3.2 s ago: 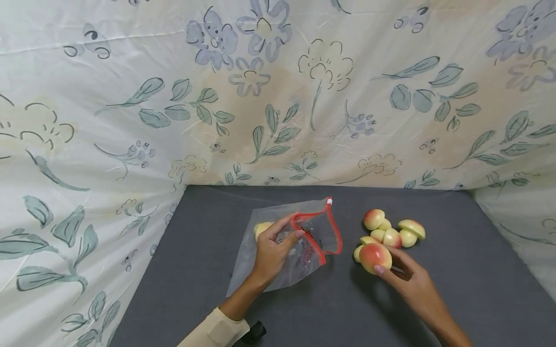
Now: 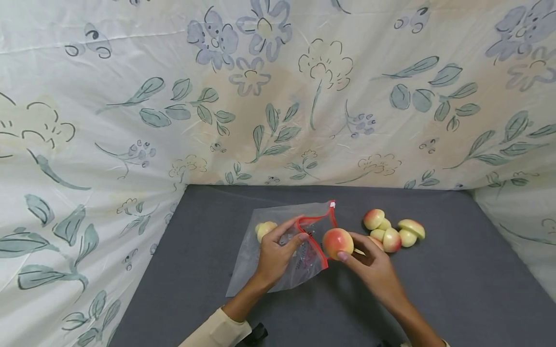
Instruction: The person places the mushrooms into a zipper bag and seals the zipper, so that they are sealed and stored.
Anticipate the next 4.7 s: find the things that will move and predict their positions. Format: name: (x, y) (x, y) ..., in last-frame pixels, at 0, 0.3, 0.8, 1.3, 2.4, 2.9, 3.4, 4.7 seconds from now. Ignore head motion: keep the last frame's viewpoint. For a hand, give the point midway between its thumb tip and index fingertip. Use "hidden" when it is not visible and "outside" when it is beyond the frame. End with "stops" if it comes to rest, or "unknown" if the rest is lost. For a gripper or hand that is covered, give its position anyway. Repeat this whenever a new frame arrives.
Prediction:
red-capped yellow toy mushroom: (338, 244) (335, 244) (290, 240) stops
right hand: (343, 245) (341, 246) (340, 247) (346, 248) (379, 243) (399, 240) (414, 234) (416, 227)

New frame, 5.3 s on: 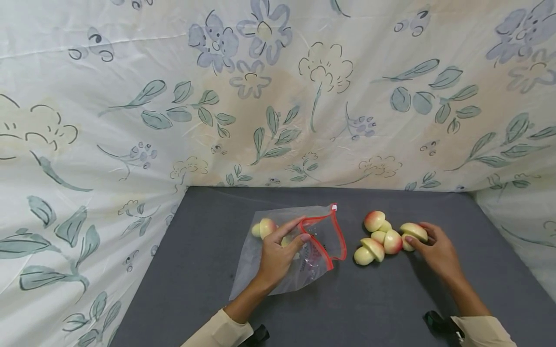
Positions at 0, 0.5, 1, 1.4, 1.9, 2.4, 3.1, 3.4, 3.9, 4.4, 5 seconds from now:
red-capped yellow toy mushroom: (413, 235) (415, 239) (416, 243) (416, 244) (411, 245) (407, 244) (399, 244) (394, 246) (388, 248) (382, 250) (374, 251)
right hand: (418, 231) (421, 235) (424, 239) (425, 239) (421, 240) (417, 237) (409, 239) (404, 241) (399, 243) (394, 246) (386, 248)

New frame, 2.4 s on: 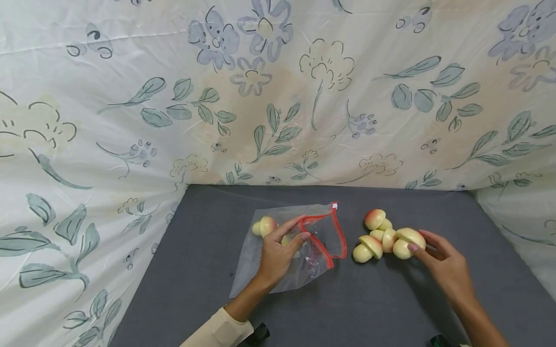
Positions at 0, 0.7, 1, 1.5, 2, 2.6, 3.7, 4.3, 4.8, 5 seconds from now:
red-capped yellow toy mushroom: (407, 243) (399, 243) (395, 245) (388, 247) (383, 249) (375, 250) (356, 246) (349, 245) (344, 245) (343, 243)
right hand: (417, 236) (410, 237) (404, 239) (400, 241) (394, 244) (386, 246) (368, 243) (360, 242) (355, 240) (354, 238)

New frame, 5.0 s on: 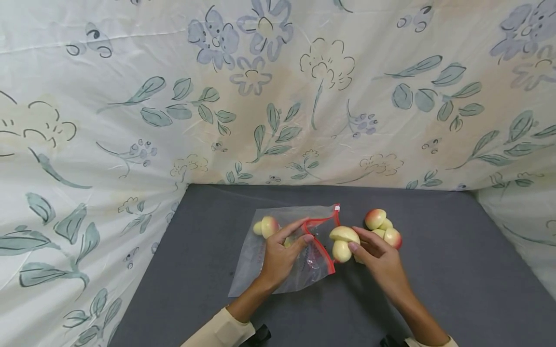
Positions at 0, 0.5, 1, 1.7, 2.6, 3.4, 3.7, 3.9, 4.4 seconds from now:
red-capped yellow toy mushroom: (343, 243) (340, 240) (332, 242) (298, 248) stops
right hand: (354, 238) (352, 235) (346, 239) (348, 243) (369, 245) (383, 245) (388, 243) (391, 242) (396, 239)

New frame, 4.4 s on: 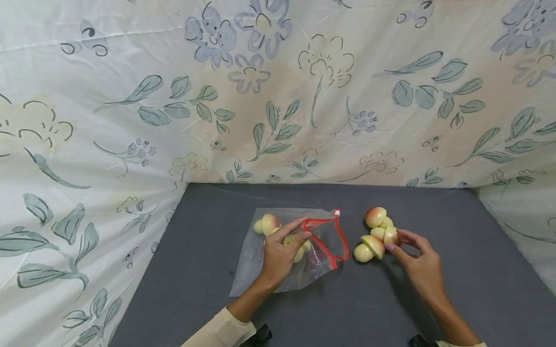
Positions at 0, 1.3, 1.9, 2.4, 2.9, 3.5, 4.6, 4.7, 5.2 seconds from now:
red-capped yellow toy mushroom: (387, 235) (388, 236) (388, 235) (390, 237) (394, 238) (394, 237) (382, 237) (381, 236) (373, 239)
right hand: (396, 237) (395, 234) (396, 234) (399, 235) (404, 237) (404, 236) (393, 235) (392, 236) (384, 239)

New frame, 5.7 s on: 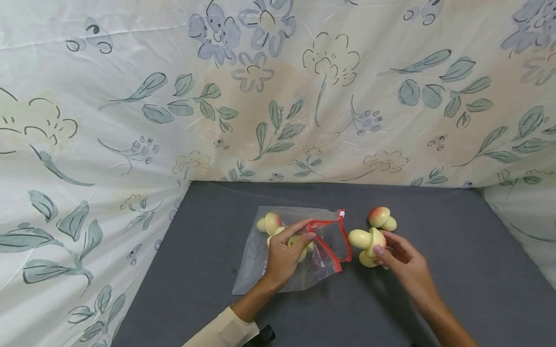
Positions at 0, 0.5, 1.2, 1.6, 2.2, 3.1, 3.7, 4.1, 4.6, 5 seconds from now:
red-capped yellow toy mushroom: (369, 241) (361, 242) (350, 246) (343, 247) (324, 251) stops
right hand: (380, 242) (373, 243) (363, 245) (355, 246) (351, 245) (357, 249) (366, 249) (373, 249) (379, 247) (383, 246)

